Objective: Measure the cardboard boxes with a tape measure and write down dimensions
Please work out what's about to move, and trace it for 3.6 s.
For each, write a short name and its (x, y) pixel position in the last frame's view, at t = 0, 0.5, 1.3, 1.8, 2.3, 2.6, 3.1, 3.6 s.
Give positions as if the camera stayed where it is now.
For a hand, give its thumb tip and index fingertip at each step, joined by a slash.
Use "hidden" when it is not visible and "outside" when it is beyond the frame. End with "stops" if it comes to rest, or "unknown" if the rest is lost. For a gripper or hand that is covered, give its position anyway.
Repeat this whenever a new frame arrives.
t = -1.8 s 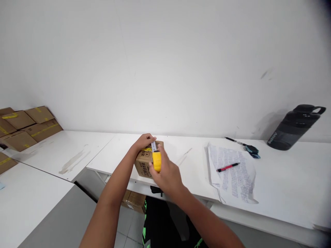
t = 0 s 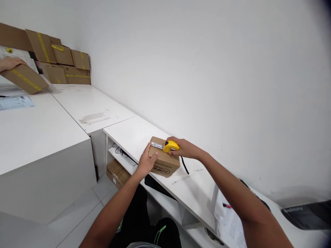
yellow tape measure: (171, 146) (189, 150) (191, 152) (192, 153) (192, 153) (192, 153) (192, 155) (191, 156)
right hand: (172, 153)/(166, 143) (190, 157)/(184, 147) (193, 159)/(188, 150) (192, 159)/(188, 150) (192, 159)/(189, 150) (193, 160)/(189, 151) (190, 161)/(188, 152) (190, 161)/(188, 152)

